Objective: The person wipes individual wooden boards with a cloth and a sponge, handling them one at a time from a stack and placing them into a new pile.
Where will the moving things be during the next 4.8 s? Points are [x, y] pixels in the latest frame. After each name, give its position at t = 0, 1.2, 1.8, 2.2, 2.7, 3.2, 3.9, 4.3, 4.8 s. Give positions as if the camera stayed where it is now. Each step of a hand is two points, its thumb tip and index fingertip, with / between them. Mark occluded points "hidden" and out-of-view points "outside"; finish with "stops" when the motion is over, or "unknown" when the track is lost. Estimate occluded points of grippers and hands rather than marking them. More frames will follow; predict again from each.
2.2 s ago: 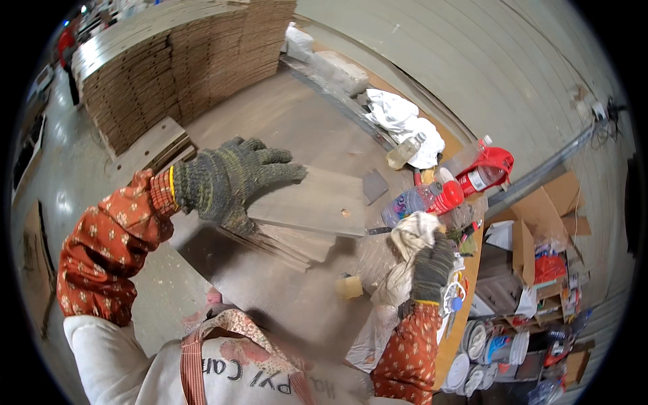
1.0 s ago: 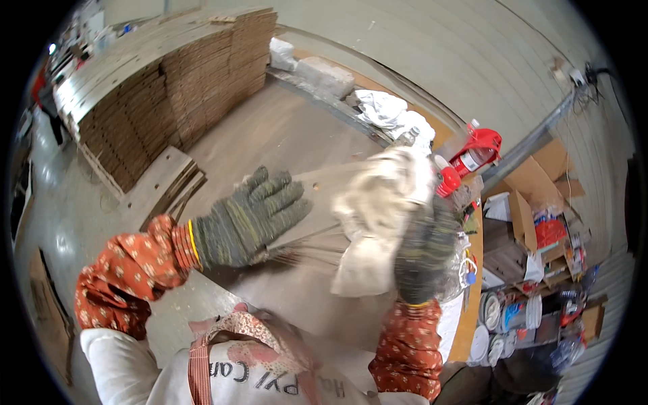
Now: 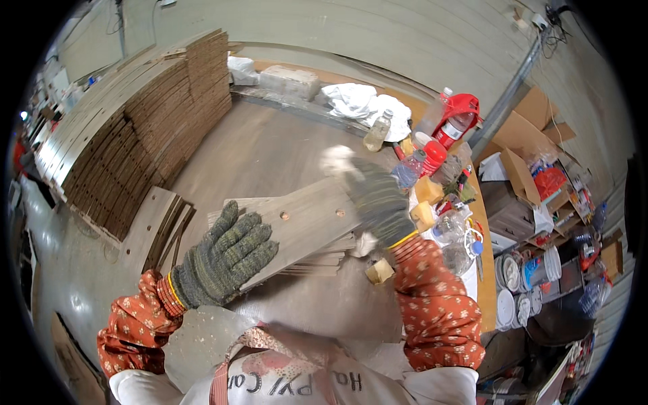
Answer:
off-white wiping cloth: [342, 167] [396, 195] [422, 204] stops
yellow sponge: [380, 271] [380, 271] [391, 263] [370, 227] [350, 220] [394, 192] [368, 178] [365, 241] [334, 173]
wooden board with holes: [291, 225] [282, 219] [298, 221] [293, 219] [295, 222] [299, 219] [305, 236] [293, 224] [288, 227]
left hand: [248, 276]/[269, 244] [247, 230]/[233, 187] [277, 220]/[277, 193] [277, 211]/[278, 192] [275, 211]/[277, 191] [277, 219]/[276, 189] [284, 266]/[307, 204] [270, 217]/[261, 180] [275, 217]/[271, 179]
right hand: [341, 195]/[336, 172] [399, 190]/[414, 169] [384, 268]/[392, 243] [352, 236]/[379, 201] [343, 225]/[353, 198] [374, 199]/[389, 176] [345, 186]/[361, 158] [342, 257]/[353, 219] [308, 178]/[319, 144]

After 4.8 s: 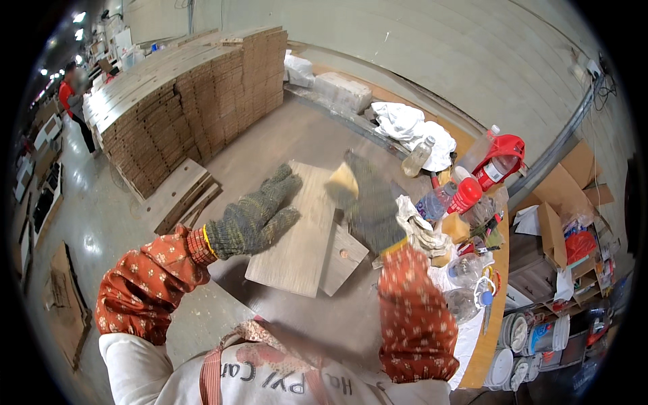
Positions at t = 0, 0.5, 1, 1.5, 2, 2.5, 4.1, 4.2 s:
off-white wiping cloth: [422, 229] [422, 229] [422, 229] [422, 229] [375, 226] [327, 182] [425, 185] [416, 184]
yellow sponge: [342, 184] [359, 183] [337, 180] [382, 212] [369, 309] stops
wooden board with holes: [296, 229] [300, 220] [291, 227] [280, 235] [277, 236] [276, 235] [277, 243] [272, 245]
left hand: [284, 216]/[289, 179] [308, 277]/[287, 195] [268, 284]/[267, 214] [202, 252]/[205, 231] [223, 251]/[233, 245] [237, 254]/[244, 238] [231, 270]/[238, 257] [231, 268]/[239, 257]
right hand: [325, 187]/[343, 156] [351, 188]/[374, 164] [324, 193]/[340, 162] [377, 219]/[393, 199] [386, 235]/[404, 213] [396, 188]/[412, 160] [427, 202]/[432, 172] [426, 199]/[431, 174]

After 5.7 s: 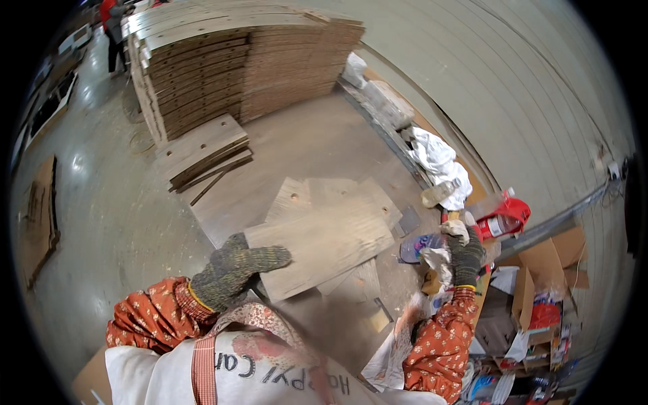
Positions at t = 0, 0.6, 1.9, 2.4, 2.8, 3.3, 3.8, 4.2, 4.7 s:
off-white wiping cloth: [446, 248] [361, 194] [309, 249] [402, 224] [455, 203] [423, 156] [386, 193] [395, 200] [366, 199]
wooden board with holes: [319, 245] [308, 255] [271, 257] [330, 179] [382, 173] [314, 227] [309, 231] [315, 232] [296, 232]
left hand: [271, 290]/[281, 259] [288, 280]/[292, 250] [260, 242]/[265, 221] [270, 250]/[281, 226] [249, 230]/[225, 144] [275, 230]/[270, 202] [288, 250]/[280, 226] [288, 254]/[289, 220] [286, 235]/[279, 210]
right hand: [446, 235]/[453, 225] [331, 222]/[345, 169] [301, 272]/[317, 222] [395, 232]/[401, 213] [401, 222]/[413, 191] [376, 174]/[388, 144] [369, 202]/[389, 157] [381, 208]/[377, 170] [401, 202]/[404, 173]

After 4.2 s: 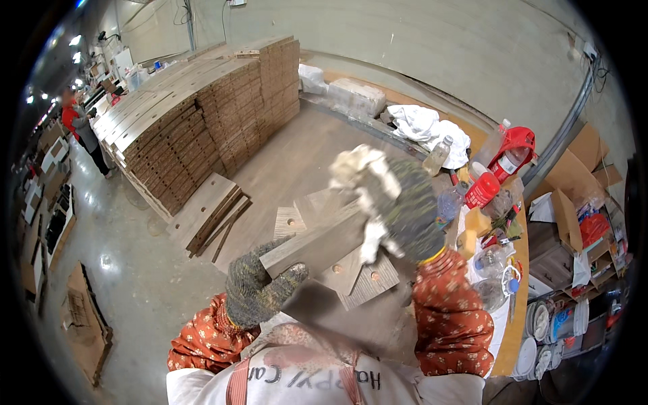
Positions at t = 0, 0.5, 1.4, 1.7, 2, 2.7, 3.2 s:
off-white wiping cloth: [367, 187] [338, 198] [442, 229] [452, 245] [413, 253] [399, 211] [402, 190]
wooden board with holes: [319, 243] [300, 249] [355, 211] [343, 220] [345, 241] [347, 227] [348, 226]
left hand: [295, 270]/[288, 241] [286, 255]/[276, 236] [289, 224]/[300, 195] [331, 162]/[335, 155] [325, 191]/[315, 161] [346, 282]/[330, 211] [344, 279]/[333, 215]
right hand: [354, 200]/[339, 167] [371, 188]/[366, 159] [440, 219]/[445, 210] [449, 241]/[464, 229] [409, 254]/[419, 235] [381, 225]/[401, 188] [396, 172]/[404, 144]

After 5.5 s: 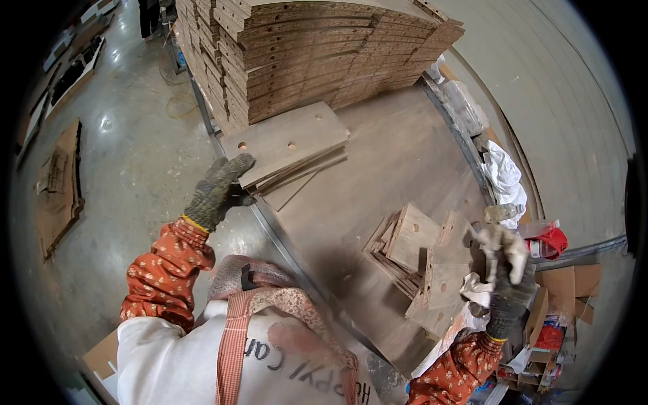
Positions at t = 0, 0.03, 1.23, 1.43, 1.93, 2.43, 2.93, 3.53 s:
off-white wiping cloth: [492, 258] [490, 258] [538, 310] [534, 325] [453, 280] [490, 304] stops
yellow sponge: [433, 332] [433, 332] [433, 332] [433, 332] [433, 332] [433, 332] [473, 326] [436, 316]
wooden board with holes: [288, 143] [289, 143] [309, 148] stops
wooden board with holes: [446, 265] [446, 265] [446, 265] [446, 265] [484, 277] [456, 286] [459, 285] [456, 277]
left hand: [236, 161]/[240, 162] [239, 159]/[243, 161] [332, 251]/[347, 227] [388, 264]/[407, 234] [424, 271]/[419, 233] [406, 282]/[401, 252] [381, 292]/[412, 287] [391, 288]/[403, 276]
right hand: [492, 260]/[506, 247] [491, 260]/[503, 246] [533, 314]/[537, 312] [528, 329]/[534, 327] [424, 283]/[448, 253] [477, 297]/[497, 287] [457, 326]/[479, 316] [431, 323]/[463, 293]

